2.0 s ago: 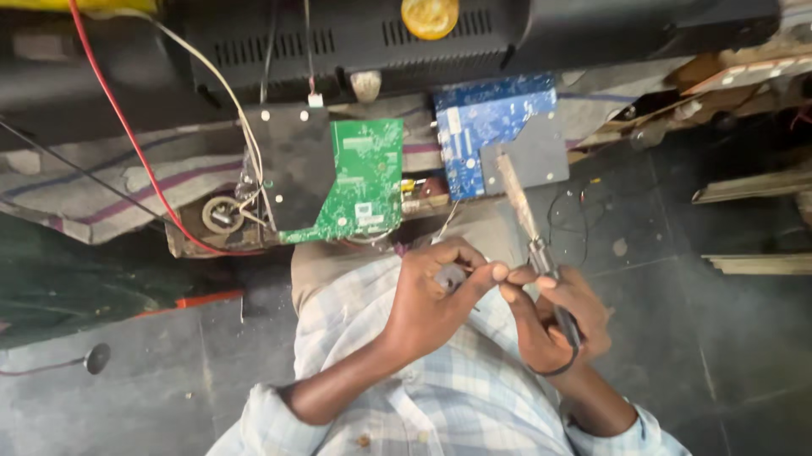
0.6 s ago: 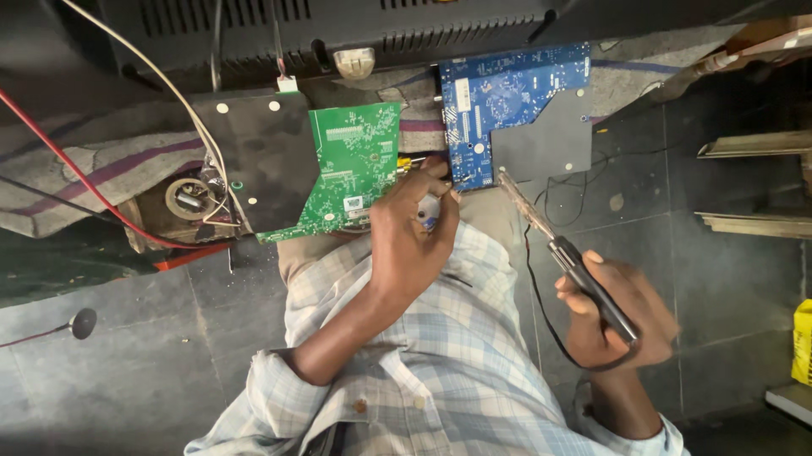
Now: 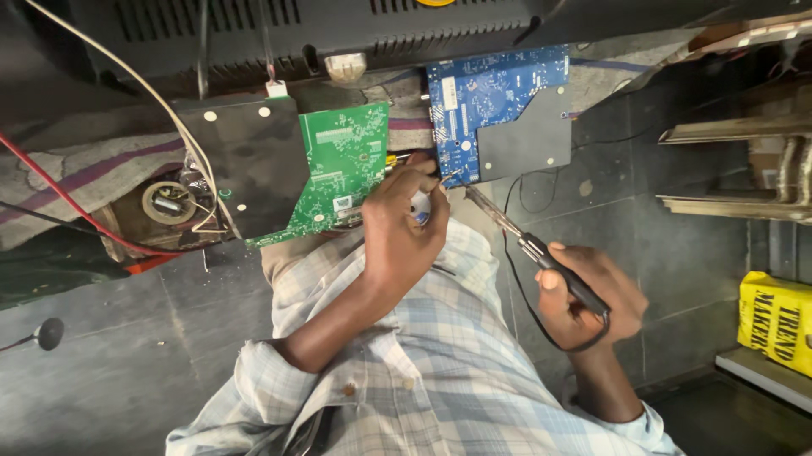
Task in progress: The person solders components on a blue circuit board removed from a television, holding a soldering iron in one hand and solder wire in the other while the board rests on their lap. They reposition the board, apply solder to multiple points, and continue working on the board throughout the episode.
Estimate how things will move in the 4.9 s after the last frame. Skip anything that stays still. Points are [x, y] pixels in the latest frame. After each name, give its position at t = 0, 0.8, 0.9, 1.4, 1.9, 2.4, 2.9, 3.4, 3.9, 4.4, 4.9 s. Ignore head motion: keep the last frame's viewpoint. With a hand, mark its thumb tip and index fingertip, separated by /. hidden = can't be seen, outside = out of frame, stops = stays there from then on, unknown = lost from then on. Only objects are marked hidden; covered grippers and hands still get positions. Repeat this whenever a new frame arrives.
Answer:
soldering iron with black handle: [535, 250] [524, 233] [523, 230] [522, 221] [491, 238] [489, 237] [502, 234] [500, 228] stops
small spool of solder wire: [420, 209] [412, 202] [410, 199] [407, 196] [409, 200] [409, 202] [407, 202] [406, 200] stops
left hand: [437, 189]/[435, 183] [424, 181]/[424, 171] [425, 181]/[423, 171] [421, 179]/[420, 164] [424, 183]/[422, 169] [425, 187]/[420, 182] [426, 186]/[421, 176] stops
right hand: [548, 266]/[562, 244] [534, 245]/[545, 225] [532, 244]/[543, 224] [529, 232]/[539, 213] [493, 252]/[513, 232] [488, 254]/[507, 234] [504, 244]/[522, 227] [505, 239]/[526, 223] [501, 242]/[521, 225] [501, 234]/[521, 216] [499, 235]/[520, 218]

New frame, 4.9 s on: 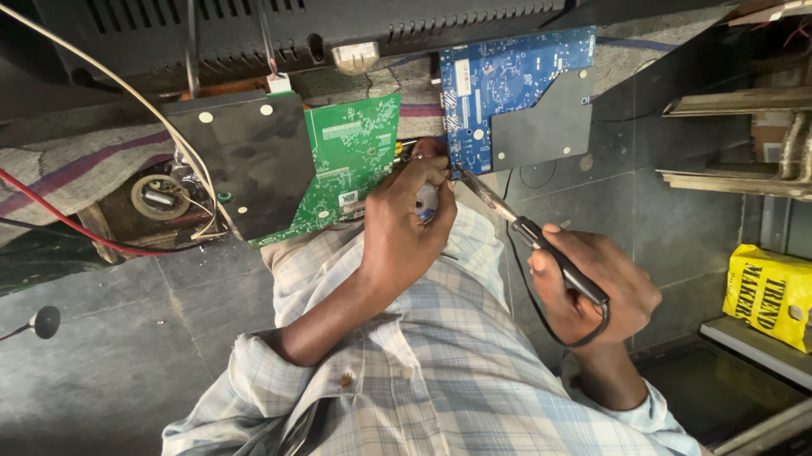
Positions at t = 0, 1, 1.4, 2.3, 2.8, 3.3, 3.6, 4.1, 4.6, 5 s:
soldering iron with black handle: [530, 233] [518, 234] [520, 233] [519, 232] [521, 231] [522, 231] [523, 236] [499, 310] [586, 291] [653, 143]
small spool of solder wire: [426, 203] [422, 201] [423, 202] [422, 201] [423, 201] [432, 207] [435, 215] [306, 299] [189, 315] hidden
left hand: [446, 187]/[441, 180] [443, 186]/[436, 177] [444, 183]/[437, 174] [444, 184]/[439, 175] [446, 185]/[440, 176] [452, 187]/[444, 176] [446, 192]/[445, 178] [337, 302]/[331, 287] [211, 291]/[212, 294] [442, 249]/[428, 224]
right hand: [533, 246]/[555, 228] [523, 246]/[545, 229] [527, 248]/[545, 229] [527, 245]/[545, 228] [528, 246]/[548, 226] [529, 245]/[548, 224] [532, 251]/[549, 231] [520, 322]/[525, 290] [628, 330]/[634, 285] [746, 108]/[695, 131]

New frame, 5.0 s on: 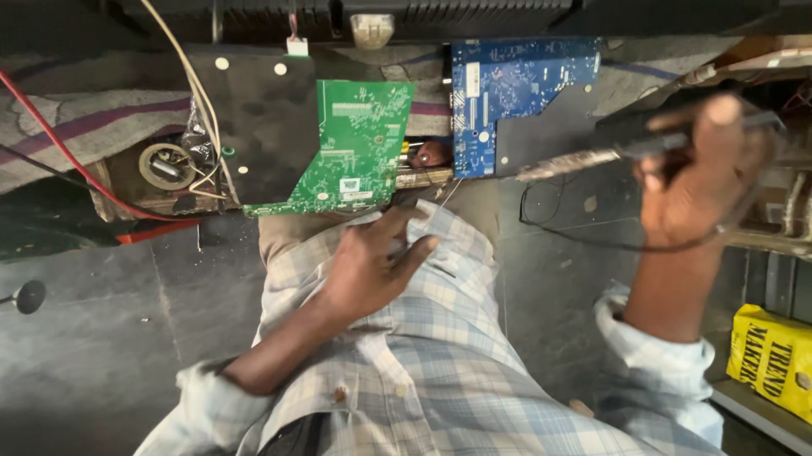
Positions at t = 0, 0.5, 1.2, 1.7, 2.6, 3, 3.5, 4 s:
soldering iron with black handle: [641, 147] [582, 102] [579, 103] [577, 100] [577, 97] [575, 97] [568, 98] [582, 92]
blue circuit board with grey plate: [524, 108] [524, 108] [525, 108] [531, 102] [530, 97] [525, 95] stops
left hand: [428, 241]/[417, 215] [462, 183]/[446, 146] [467, 184]/[453, 160] [468, 185]/[466, 161] [452, 172]/[468, 180] [457, 165]/[466, 183] [452, 165]/[463, 183] [445, 165]/[461, 182]
right hand: [728, 111]/[681, 138] [636, 48]/[608, 83] [637, 39]/[608, 79] [631, 40]/[616, 63] [627, 35]/[609, 64] [627, 32]/[606, 68] [617, 30]/[597, 70] [635, 38]/[604, 72]

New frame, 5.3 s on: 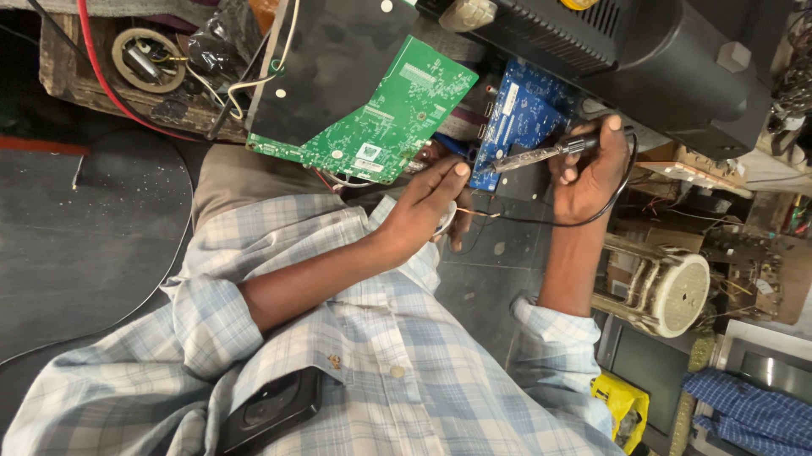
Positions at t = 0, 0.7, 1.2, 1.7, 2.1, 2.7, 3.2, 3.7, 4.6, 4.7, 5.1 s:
soldering iron with black handle: [563, 148] [561, 147] [560, 148] [560, 150] [562, 149] [559, 150] [554, 153] [554, 153] [554, 154] [556, 153] [584, 213]
left hand: [463, 168]/[471, 191] [457, 162]/[472, 185] [458, 163]/[468, 193] [457, 165]/[466, 192] [458, 166]/[466, 196] [459, 166]/[469, 196] [459, 166]/[468, 193] [457, 168]/[464, 195] [458, 172]/[464, 196] [458, 172]/[466, 195] [457, 182]/[458, 210]
right hand: [621, 119]/[589, 137] [618, 120]/[584, 136] [614, 120]/[580, 139] [611, 119]/[583, 138] [615, 118]/[581, 139] [611, 116]/[582, 135] [608, 122]/[581, 140] [604, 125]/[579, 142] [609, 121]/[584, 137] [609, 121]/[583, 136] [635, 238]/[619, 216]

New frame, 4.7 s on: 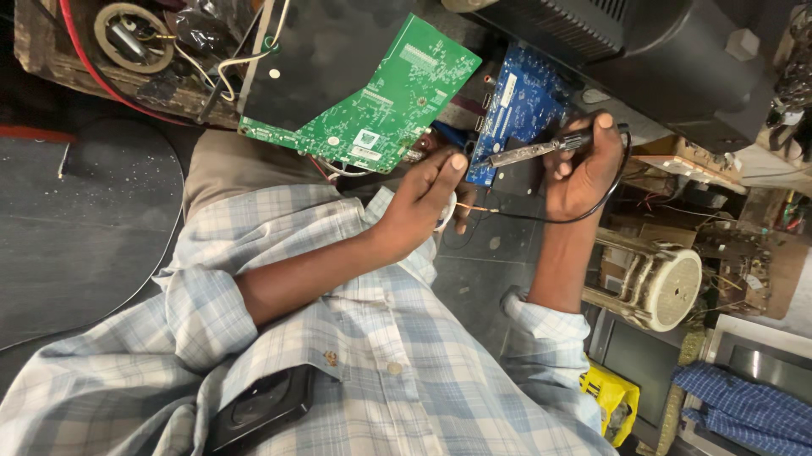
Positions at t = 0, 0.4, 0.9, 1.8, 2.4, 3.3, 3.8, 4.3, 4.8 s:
soldering iron with black handle: [558, 143] [586, 203] [516, 286] [510, 283] [592, 249] [563, 141] [573, 143] [565, 139] [572, 147]
small spool of solder wire: [447, 212] [442, 216] [426, 220] stops
left hand: [460, 160]/[467, 184] [459, 169]/[459, 199] [452, 181]/[446, 210] [453, 185]/[453, 209] [453, 190]/[457, 208] [451, 182]/[443, 208] stops
right hand: [613, 111]/[586, 126] [638, 229]/[622, 206] [524, 315]/[536, 309] [519, 302]/[524, 300] [612, 282]/[622, 265] [619, 100]/[593, 125] [627, 105]/[601, 130] [615, 96]/[592, 125] [629, 108]/[605, 132]

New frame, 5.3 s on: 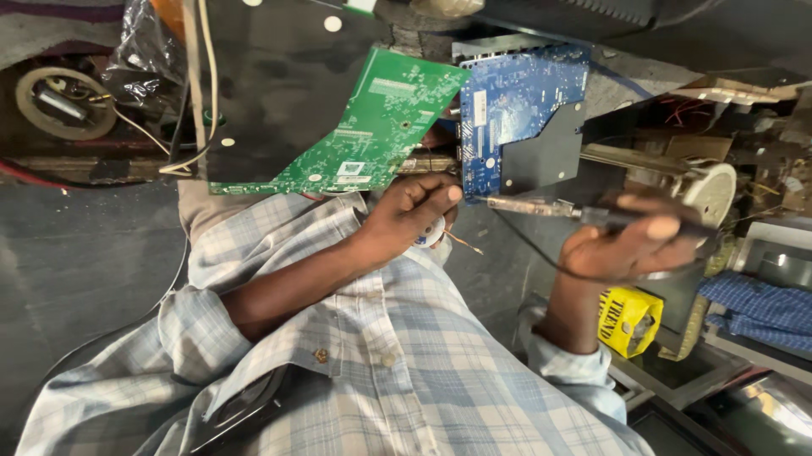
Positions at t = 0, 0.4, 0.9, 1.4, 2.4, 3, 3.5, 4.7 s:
soldering iron with black handle: [591, 215] [557, 279] [550, 273] [544, 269] [594, 171] [609, 215] [643, 265] [667, 275]
small spool of solder wire: [431, 232] [433, 236] [435, 238] [433, 236] [419, 217] [408, 233] hidden hidden
left hand: [455, 192]/[458, 209] [456, 196]/[459, 212] [457, 197]/[462, 212] [455, 197]/[460, 211] [448, 185]/[463, 186] [436, 225]/[439, 230] [512, 205]/[558, 171] outside
right hand: [633, 223]/[674, 218] [586, 316]/[592, 290] [576, 307]/[581, 281] [567, 304]/[574, 276] [669, 148]/[636, 154] [685, 215]/[650, 206] [712, 289]/[681, 258] [742, 308]/[684, 264]

